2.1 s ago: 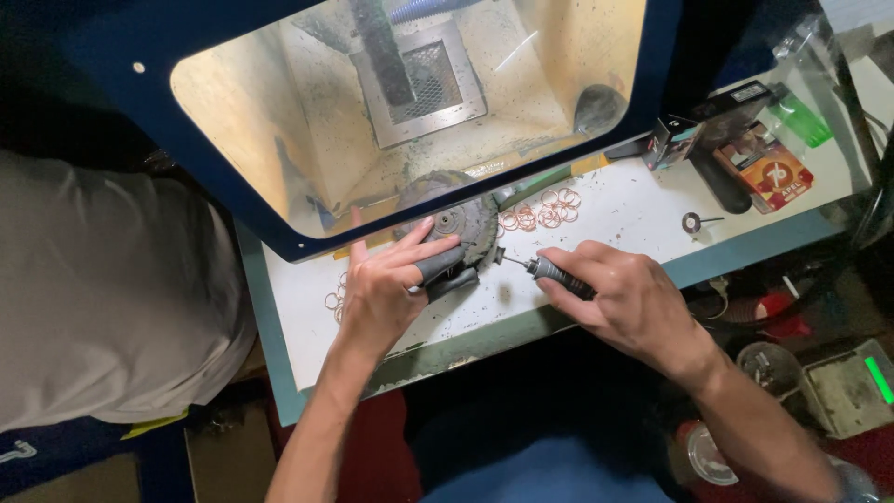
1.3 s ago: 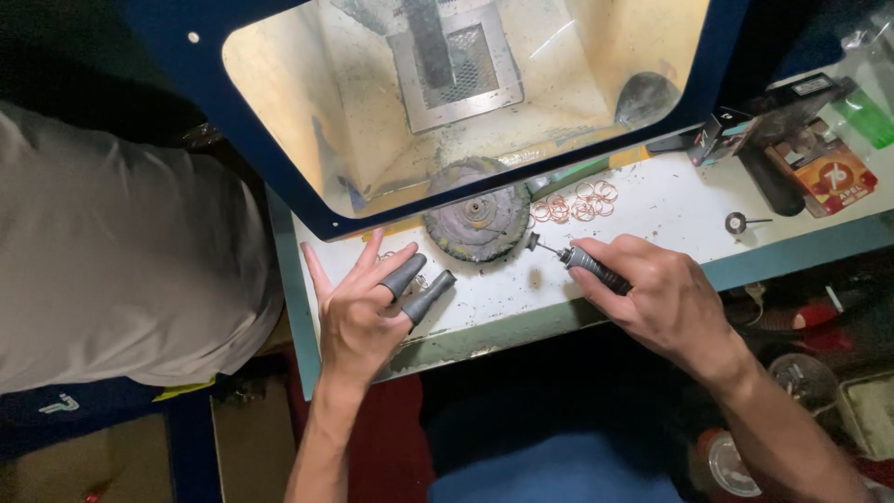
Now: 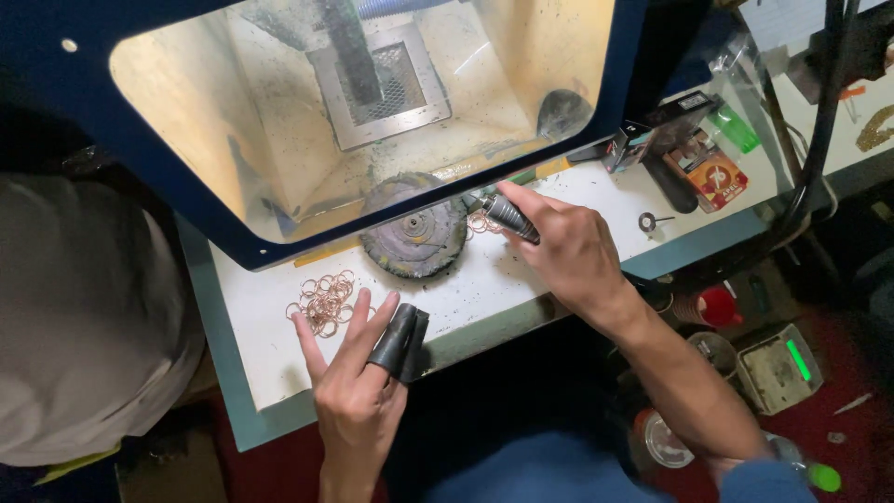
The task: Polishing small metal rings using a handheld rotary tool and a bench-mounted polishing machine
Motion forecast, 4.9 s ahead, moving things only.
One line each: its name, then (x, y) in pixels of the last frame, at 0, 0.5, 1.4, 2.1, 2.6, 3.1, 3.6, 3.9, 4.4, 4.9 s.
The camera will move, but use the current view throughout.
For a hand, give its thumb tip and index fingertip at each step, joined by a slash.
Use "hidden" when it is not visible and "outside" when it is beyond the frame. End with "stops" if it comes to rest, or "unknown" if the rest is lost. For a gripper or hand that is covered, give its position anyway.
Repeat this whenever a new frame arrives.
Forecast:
handheld rotary tool: (508, 215) (499, 214) (440, 236) (501, 228) (531, 223) (524, 230) (516, 221) (510, 216) (501, 282) (469, 281)
left hand: (412, 346)/(405, 342) (420, 351)/(407, 348) (427, 295)/(413, 291) (412, 294)/(417, 288) (394, 301)/(409, 298) (395, 301)/(410, 298) (392, 303)/(420, 281) (392, 302)/(421, 278) (415, 279)/(423, 274) (409, 276)/(424, 276)
right hand: (499, 238)/(503, 177) (499, 239)/(498, 183) (444, 263)/(448, 237) (490, 234)/(499, 203) (524, 227)/(534, 204) (514, 234)/(526, 206) (509, 229)/(522, 200) (502, 224)/(513, 192) (486, 292)/(486, 263) (464, 294)/(460, 264)

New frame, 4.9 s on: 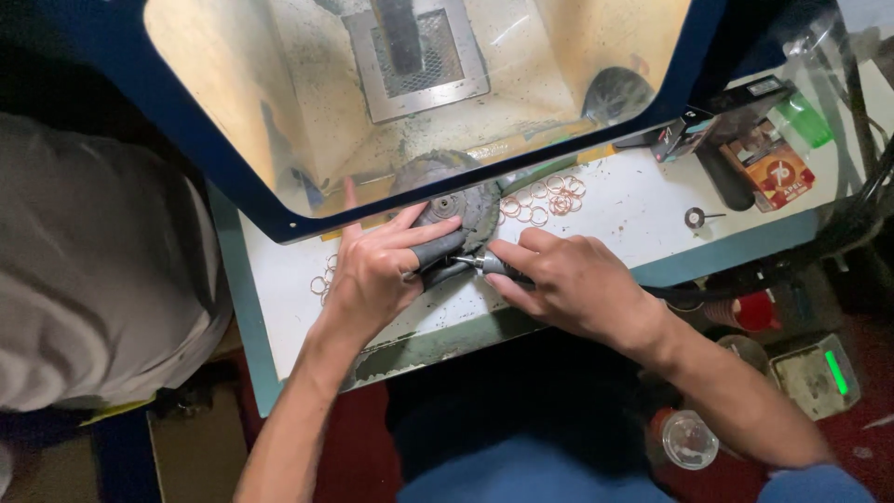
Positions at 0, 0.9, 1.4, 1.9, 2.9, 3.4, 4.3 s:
left hand: (439, 258)/(455, 260) (452, 266)/(459, 258) stops

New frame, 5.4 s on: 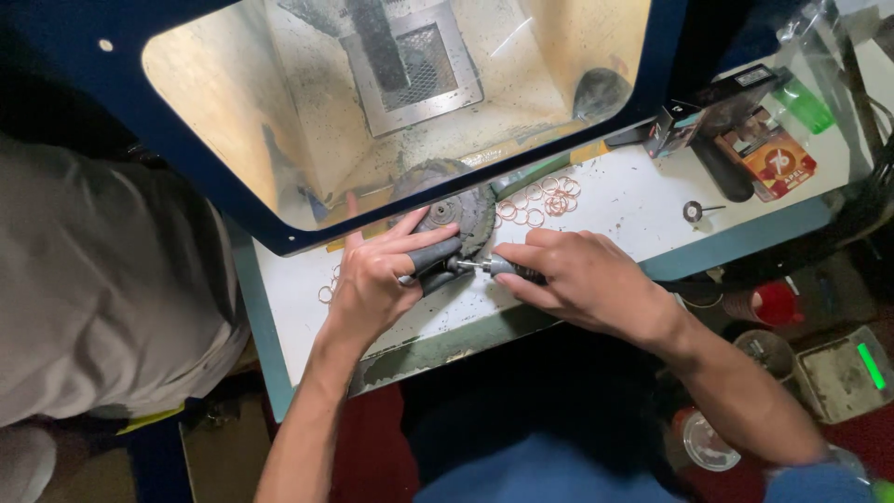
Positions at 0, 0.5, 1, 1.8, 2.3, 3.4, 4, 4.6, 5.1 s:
handheld rotary tool: (513, 268) (509, 270) (503, 269) (600, 248) (603, 246) (541, 211) (498, 242) (459, 229) (458, 233)
small copper ring: (451, 263) (451, 264) (450, 262) (421, 275) hidden hidden hidden hidden hidden
left hand: (454, 274)/(458, 259) (453, 271)/(458, 259) (453, 271)/(457, 257) (424, 298)/(418, 283) (330, 338)/(325, 352) (437, 402)/(448, 351) (485, 376)/(462, 353) (438, 371)/(435, 354) (454, 273)/(442, 270)
right hand: (503, 278)/(492, 254) (497, 281)/(488, 254) (494, 278)/(488, 254) (578, 256)/(581, 221) (588, 258)/(594, 223) (535, 228)/(535, 183) (485, 258)/(483, 229) (445, 252)/(448, 227) (446, 257)/(433, 207)

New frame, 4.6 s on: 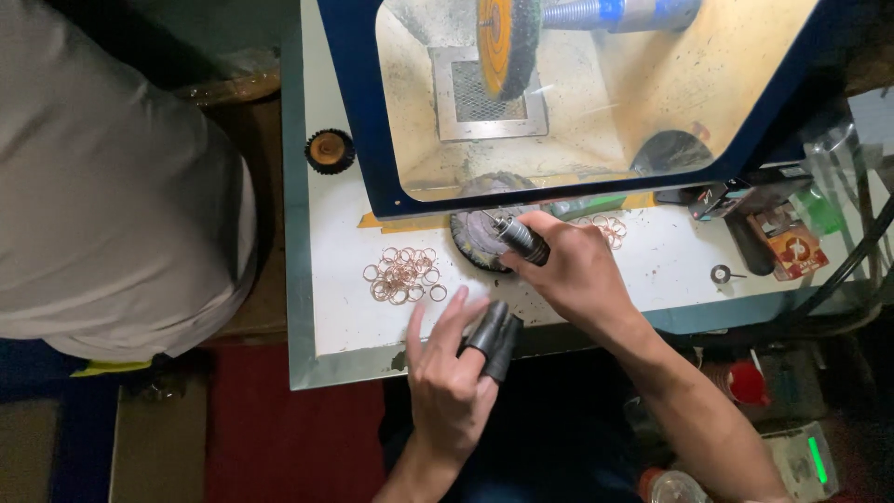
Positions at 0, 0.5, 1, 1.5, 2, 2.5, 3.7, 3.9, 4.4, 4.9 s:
handheld rotary tool: (522, 239) (525, 241) (599, 249) (612, 245) (608, 250) (604, 253) (554, 286) stops
left hand: (484, 365)/(485, 348) (508, 278)/(498, 273) (490, 279)/(495, 276) (514, 277)/(497, 274) (514, 279)/(500, 268) (505, 283)/(498, 270) (512, 278)/(513, 267) (513, 277)/(514, 268) stops
right hand: (504, 257)/(511, 235) (510, 260)/(507, 212) (589, 256)/(601, 225) (609, 244)/(617, 226) (604, 251)/(613, 231) (592, 253)/(601, 224) (548, 294)/(540, 268) (551, 296)/(538, 267) (552, 289)/(537, 265) (551, 285)/(539, 263)

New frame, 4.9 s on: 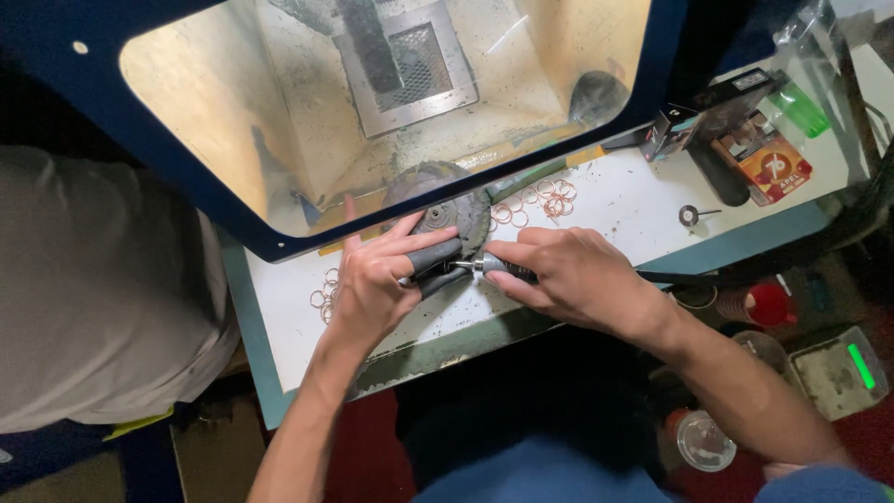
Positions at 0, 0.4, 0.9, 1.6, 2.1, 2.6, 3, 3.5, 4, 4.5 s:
handheld rotary tool: (503, 267) (501, 267) (501, 270) (504, 268) (503, 268) (502, 268) (502, 267) (502, 268) (549, 269) (554, 267)
right hand: (493, 275)/(483, 250) (493, 276)/(482, 250) (493, 278)/(485, 255) (490, 277)/(480, 252) (493, 280)/(481, 255) (493, 278)/(480, 254) (493, 279)/(482, 250) (494, 278)/(483, 250) (535, 277)/(527, 245) (537, 275)/(533, 242)

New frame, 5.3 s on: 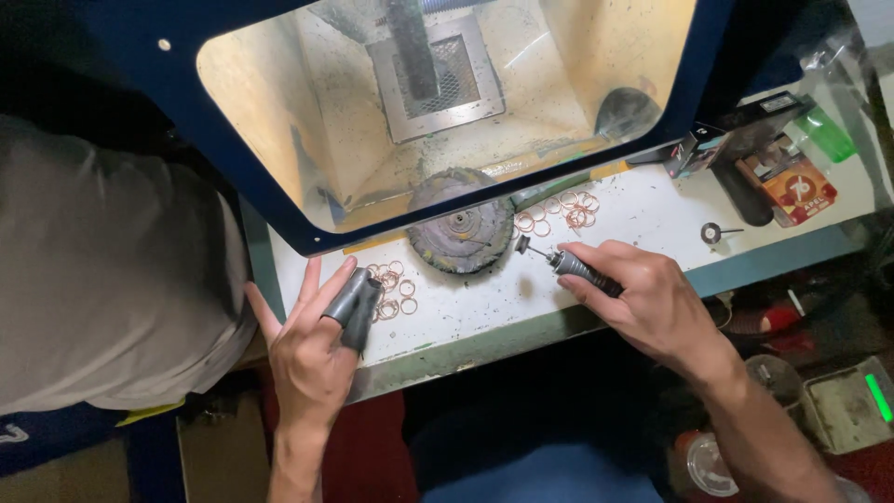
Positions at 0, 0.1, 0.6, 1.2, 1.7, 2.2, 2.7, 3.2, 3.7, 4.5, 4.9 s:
handheld rotary tool: (581, 271) (583, 260) (548, 216) (549, 239) (532, 285) (525, 284) (496, 274) (491, 245) (482, 257) (572, 220) (572, 226)
small copper ring: hidden hidden hidden hidden (479, 258) (473, 251) (440, 243) hidden hidden hidden hidden
left hand: (330, 353)/(323, 367) (360, 311)/(342, 365) (446, 340)/(435, 339) (473, 414)/(469, 386) (515, 342)/(491, 307) (491, 347)/(493, 322) (446, 326)/(456, 326) (480, 286)/(456, 266) (464, 276)/(460, 281) (444, 289)/(457, 281) (440, 289)/(458, 280)
right hand: (568, 286)/(563, 245) (567, 278)/(568, 226) (544, 240)/(543, 186) (547, 258)/(531, 203) (509, 310)/(499, 265) (505, 312)/(480, 237) (473, 291)/(472, 213) (477, 262)/(482, 188) (466, 281)/(481, 193) (565, 227)/(575, 202) (564, 232)/(572, 204)

